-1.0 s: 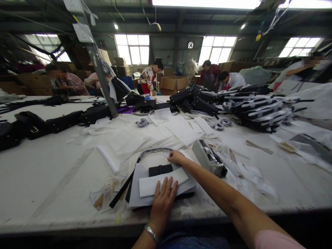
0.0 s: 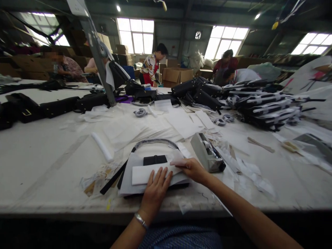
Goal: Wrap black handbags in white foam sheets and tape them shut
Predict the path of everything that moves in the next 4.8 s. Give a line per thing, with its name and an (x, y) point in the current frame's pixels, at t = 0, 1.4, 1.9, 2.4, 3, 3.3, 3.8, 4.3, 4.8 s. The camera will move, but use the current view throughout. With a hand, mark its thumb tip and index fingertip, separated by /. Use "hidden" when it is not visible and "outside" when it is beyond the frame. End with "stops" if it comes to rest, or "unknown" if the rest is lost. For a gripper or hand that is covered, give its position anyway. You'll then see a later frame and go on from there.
thin white wrapping strip: (176, 163) (179, 156) (176, 163) (177, 166) (174, 162) (172, 164) (177, 169) stops
right hand: (178, 167)/(170, 164) (180, 181)/(174, 169) (177, 182)/(173, 169) (177, 183)/(174, 170) (172, 170)/(169, 161) (166, 163)/(167, 159) (183, 175)/(178, 169) (186, 197)/(180, 191) (188, 210)/(183, 210)

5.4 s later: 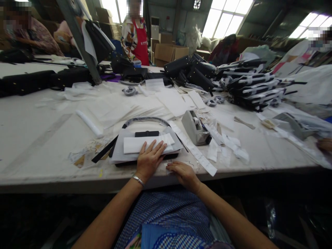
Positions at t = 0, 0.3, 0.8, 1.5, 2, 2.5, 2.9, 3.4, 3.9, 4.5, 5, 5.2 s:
thin white wrapping strip: (168, 143) (168, 143) (169, 147) (169, 147) (168, 146) (170, 152) (170, 150) (170, 158) (171, 163) (168, 148) (168, 150) (167, 151)
left hand: (164, 155)/(167, 144) (164, 155)/(167, 145) (164, 155)/(168, 146) (164, 155)/(167, 145) (164, 155)/(166, 144) (163, 157)/(166, 143) (166, 154)/(168, 146) (163, 153)/(167, 146) (162, 154)/(167, 146) (162, 154)/(165, 151) (162, 154)/(165, 150) (162, 155)/(167, 148)
right hand: (174, 170)/(167, 170) (176, 173)/(168, 174) (176, 171)/(172, 164) (174, 155)/(170, 152) (170, 152)/(168, 154) (172, 157)/(168, 158) (171, 157)/(168, 158) (179, 180)/(174, 168) (178, 175)/(169, 176) (167, 145)/(165, 146) (165, 145)/(166, 144) (163, 143)/(164, 142)

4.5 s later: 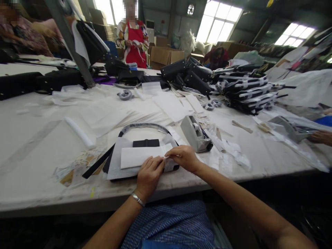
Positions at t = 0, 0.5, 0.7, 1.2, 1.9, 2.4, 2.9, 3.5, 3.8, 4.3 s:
piece of clear tape: hidden hidden hidden hidden (211, 137) (210, 143) (215, 152) (172, 158) (166, 157) (165, 155)
right hand: (168, 156)/(166, 156) (165, 155)/(166, 153) (163, 153)/(164, 152) (201, 127)/(202, 133) (215, 139)/(215, 146) (210, 146)/(210, 150) (220, 154)/(219, 155) (175, 163)/(180, 160) (168, 159)/(170, 156) (166, 157)/(164, 153)

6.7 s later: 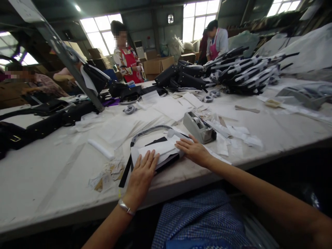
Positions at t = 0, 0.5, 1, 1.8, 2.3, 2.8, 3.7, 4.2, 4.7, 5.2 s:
black handbag with white foam covering: (156, 151) (159, 152) (152, 146) (151, 146) (149, 143) (148, 143) (156, 159) (159, 157) stops
thin white wrapping strip: (177, 144) (177, 145) (164, 136) (162, 135) (159, 132) (159, 133) hidden hidden (178, 147) (178, 147)
thin white wrapping strip: hidden (189, 139) (190, 139) (186, 140) (166, 167) (158, 182) (145, 153) (141, 145) (139, 157) (149, 169)
left hand: (153, 168)/(160, 154) (153, 171)/(157, 158) (145, 169)/(142, 157) (144, 168)/(139, 156) (144, 168)/(137, 156) (142, 168)/(137, 158) (157, 177)/(164, 166) (156, 177)/(163, 166) (155, 177)/(160, 166) (152, 179)/(150, 170)
right hand: (185, 152)/(175, 146) (173, 164)/(176, 160) (190, 152)/(186, 148) (191, 149)/(190, 150) (162, 171)/(159, 155) (155, 160)/(154, 157) (142, 146)/(146, 144) (135, 134)/(138, 134) (148, 162)/(145, 163) (160, 173)/(151, 173)

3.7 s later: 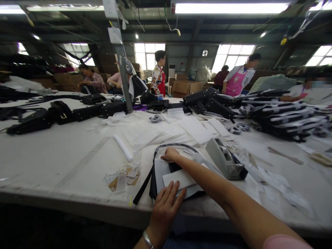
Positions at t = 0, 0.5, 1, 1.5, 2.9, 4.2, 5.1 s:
black handbag with white foam covering: (179, 178) (186, 178) stops
thin white wrapping strip: (163, 166) (163, 156) (168, 171) (175, 188) (175, 192) (174, 188) (175, 192)
left hand: (176, 199)/(186, 190) (176, 199)/(186, 189) (174, 199)/(181, 188) (170, 198)/(171, 188) (169, 198)/(176, 184) (175, 200)/(176, 186) (175, 199)/(176, 186)
right hand: (161, 157)/(165, 157) (159, 144)/(161, 145) (172, 178)/(168, 179) (182, 196)/(174, 192) (193, 218)/(185, 212) (169, 167)/(170, 168) (182, 198)/(177, 193)

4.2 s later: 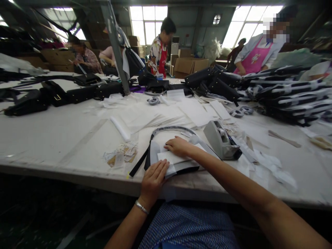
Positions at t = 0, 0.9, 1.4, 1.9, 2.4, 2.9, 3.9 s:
left hand: (168, 174)/(169, 163) (167, 174)/(169, 163) (166, 173)/(168, 161) (170, 181)/(170, 164) (168, 174)/(170, 164) (164, 172)/(171, 163) (164, 173)/(170, 167)
right hand: (164, 147)/(165, 148) (174, 173)/(169, 169) (174, 178)/(170, 179) (178, 181)/(169, 179) (179, 185)/(168, 182) (178, 191)/(169, 184) (173, 169)/(168, 170)

